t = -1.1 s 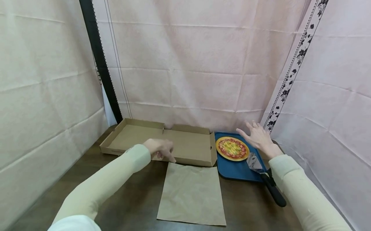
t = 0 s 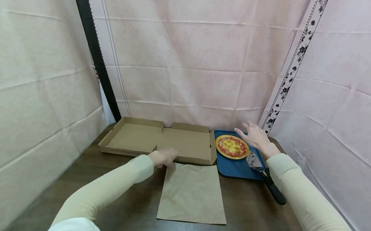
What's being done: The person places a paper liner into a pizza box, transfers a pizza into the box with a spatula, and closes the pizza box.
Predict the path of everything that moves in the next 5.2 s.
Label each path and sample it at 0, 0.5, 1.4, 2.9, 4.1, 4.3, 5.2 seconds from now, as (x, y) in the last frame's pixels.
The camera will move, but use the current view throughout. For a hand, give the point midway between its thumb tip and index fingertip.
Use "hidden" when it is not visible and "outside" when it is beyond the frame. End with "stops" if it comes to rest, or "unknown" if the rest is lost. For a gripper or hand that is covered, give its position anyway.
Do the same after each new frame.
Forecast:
brown paper liner: (192, 191) (194, 192) (194, 192) (190, 186) (194, 164) (195, 161) (192, 149)
left hand: (170, 165) (169, 163) (175, 164) (176, 155) (174, 140) (173, 138) (167, 131)

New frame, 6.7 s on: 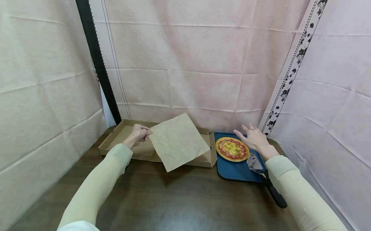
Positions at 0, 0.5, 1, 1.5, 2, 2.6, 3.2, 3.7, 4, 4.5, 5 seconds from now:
brown paper liner: (178, 141) (175, 139) (170, 136) (165, 134) (161, 131) (156, 129) (151, 127) (148, 127) (146, 126) (144, 126) (142, 126)
left hand: (151, 131) (147, 130) (142, 130) (136, 129) (132, 128) (127, 129) (122, 130) (119, 131) (118, 132) (116, 133) (114, 134)

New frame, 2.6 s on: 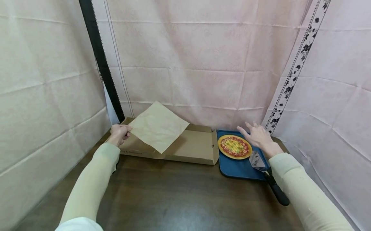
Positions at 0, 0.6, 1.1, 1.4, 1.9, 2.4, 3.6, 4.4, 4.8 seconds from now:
brown paper liner: (158, 126) (153, 125) (151, 125) (149, 124) (146, 123) (144, 124) (140, 125) (139, 127) (138, 128)
left hand: (129, 127) (125, 128) (122, 129) (121, 130) (119, 131) (117, 131) (112, 135) (110, 136) (110, 137)

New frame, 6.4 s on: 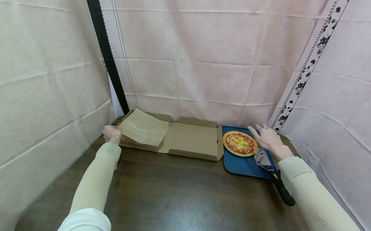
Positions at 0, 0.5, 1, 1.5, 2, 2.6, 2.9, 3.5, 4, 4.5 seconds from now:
left hand: (117, 129) (118, 130) (126, 126) (149, 139) (147, 140) (152, 135) (175, 137) (228, 157) (227, 158) (225, 161)
right hand: (251, 126) (252, 126) (252, 127) (250, 128) (251, 128) (252, 129) (257, 135) (259, 138) (260, 140) (268, 152)

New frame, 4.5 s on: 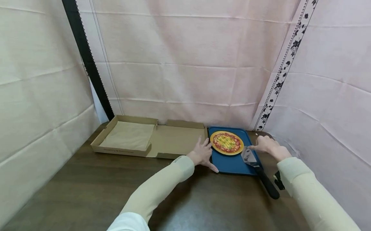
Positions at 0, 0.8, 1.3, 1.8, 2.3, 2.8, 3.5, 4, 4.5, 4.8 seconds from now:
metal spatula with black handle: (260, 172) (268, 161) (273, 154) (273, 156) (270, 157) (267, 158) (262, 158) (260, 158) (257, 157) (255, 156)

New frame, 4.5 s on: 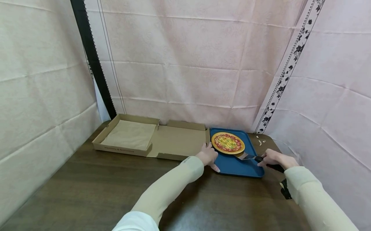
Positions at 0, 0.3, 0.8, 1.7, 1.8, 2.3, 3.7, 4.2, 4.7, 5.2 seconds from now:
metal spatula with black handle: (258, 159) (256, 158) (253, 157) (249, 156) stops
left hand: (215, 166) (215, 166) (216, 165) (216, 166) (216, 165) (216, 166) (131, 130) (108, 136) (106, 138) (107, 139)
right hand: (259, 166) (257, 165) (254, 164) (250, 161) stops

